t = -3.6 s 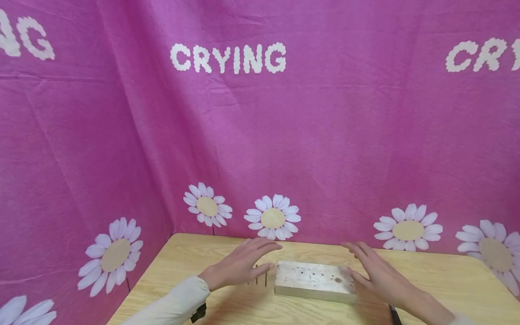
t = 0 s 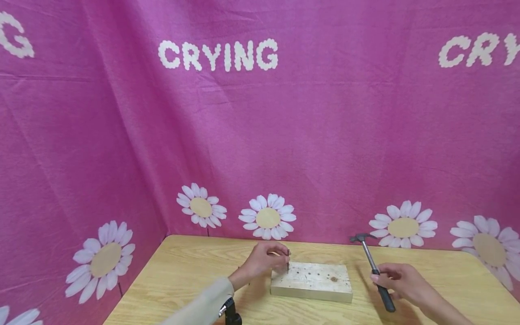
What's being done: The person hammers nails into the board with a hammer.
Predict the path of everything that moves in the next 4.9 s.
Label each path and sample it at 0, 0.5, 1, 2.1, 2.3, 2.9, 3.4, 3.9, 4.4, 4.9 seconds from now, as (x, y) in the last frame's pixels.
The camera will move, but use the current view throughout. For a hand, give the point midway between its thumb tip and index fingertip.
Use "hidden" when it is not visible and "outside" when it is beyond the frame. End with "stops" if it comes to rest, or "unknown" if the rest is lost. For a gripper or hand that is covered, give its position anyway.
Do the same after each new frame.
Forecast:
small claw hammer with black grip: (375, 270) (351, 266) (338, 263) (330, 256) (328, 259) (327, 265) (325, 267) (329, 265) (334, 262) (339, 267)
thin metal nail: (288, 264) (296, 266) stops
left hand: (291, 253) (298, 255) (300, 258) (302, 260) (302, 260) (301, 261) (301, 262) (302, 262) (302, 262) (294, 259)
right hand: (369, 271) (352, 271) (341, 269) (334, 261) (332, 264) (333, 269) (331, 268) (336, 269) (339, 265) (345, 270)

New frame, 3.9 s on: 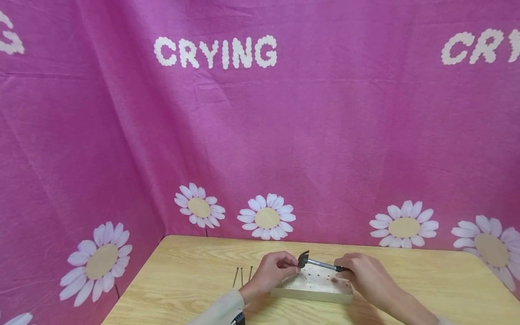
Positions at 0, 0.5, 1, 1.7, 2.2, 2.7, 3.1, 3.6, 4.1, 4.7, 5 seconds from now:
small claw hammer with black grip: (329, 266) (334, 263) (340, 268) (348, 268) (351, 267) (355, 264) stops
thin metal nail: (250, 273) (250, 273) (250, 273) (250, 273) (250, 273) (248, 277) (250, 274) (258, 263) (275, 252) (303, 254) (308, 265)
left hand: (302, 263) (301, 263) (294, 260) (271, 254) (257, 260) (254, 265) (252, 272) (263, 259) (280, 243) (305, 247) (311, 256)
right hand: (336, 271) (339, 266) (346, 271) (355, 271) (357, 269) (361, 268) stops

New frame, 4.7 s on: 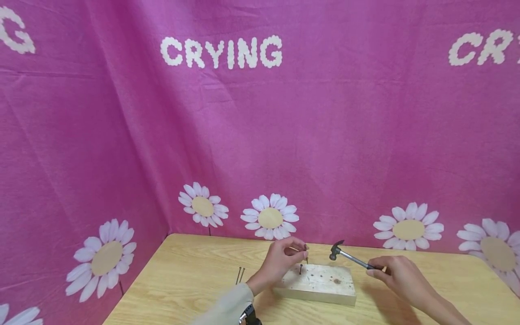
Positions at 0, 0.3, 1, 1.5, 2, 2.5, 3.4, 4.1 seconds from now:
small claw hammer with black grip: (359, 262) (358, 262) (358, 262) (351, 258) (351, 249) (346, 261) (344, 259) (347, 254)
thin metal nail: (307, 255) (312, 266) stops
left hand: (309, 248) (314, 257) (315, 260) stops
right hand: (365, 267) (364, 266) (363, 264) (356, 260) (354, 252) (352, 264) (350, 259) (351, 254)

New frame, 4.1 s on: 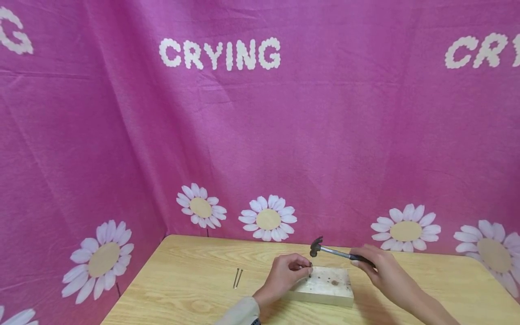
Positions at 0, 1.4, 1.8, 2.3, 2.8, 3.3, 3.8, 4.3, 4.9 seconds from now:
small claw hammer with black grip: (344, 255) (340, 260) (346, 257) (352, 256) (357, 260) (360, 264) stops
left hand: (313, 264) (312, 265) (311, 264) (292, 250) (269, 249) (246, 255) (244, 265) (239, 271) (240, 269)
right hand: (349, 255) (345, 260) (351, 256) (355, 256) (361, 259) (364, 264) stops

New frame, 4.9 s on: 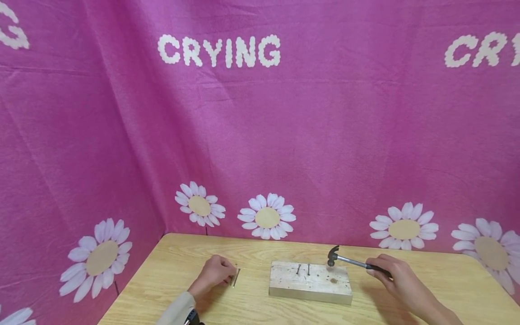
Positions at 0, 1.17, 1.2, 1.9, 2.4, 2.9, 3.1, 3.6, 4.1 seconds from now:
thin metal nail: (231, 277) (251, 255) (252, 257) (268, 254) (283, 253) (302, 254) (308, 257) (317, 266) (318, 268)
left hand: (239, 268) (255, 247) (256, 246) (272, 243) (286, 244) (303, 245) (310, 249) (318, 257) (321, 260)

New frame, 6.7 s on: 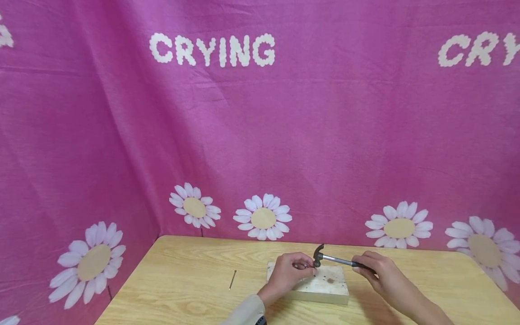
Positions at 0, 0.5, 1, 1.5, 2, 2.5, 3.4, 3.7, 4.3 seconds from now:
small claw hammer with black grip: (346, 262) (350, 259) (348, 259) (349, 259) (351, 261) (353, 262) (358, 260) stops
thin metal nail: (232, 279) (232, 279) (232, 279) (232, 279) (232, 279) (233, 278) (235, 275) (235, 277) (244, 268)
left hand: (317, 264) (318, 266) (318, 264) (306, 258) (281, 247) (254, 251) (236, 274) (237, 275) (251, 262)
right hand: (350, 260) (354, 258) (352, 258) (353, 260) (354, 261) (356, 261) (362, 260) stops

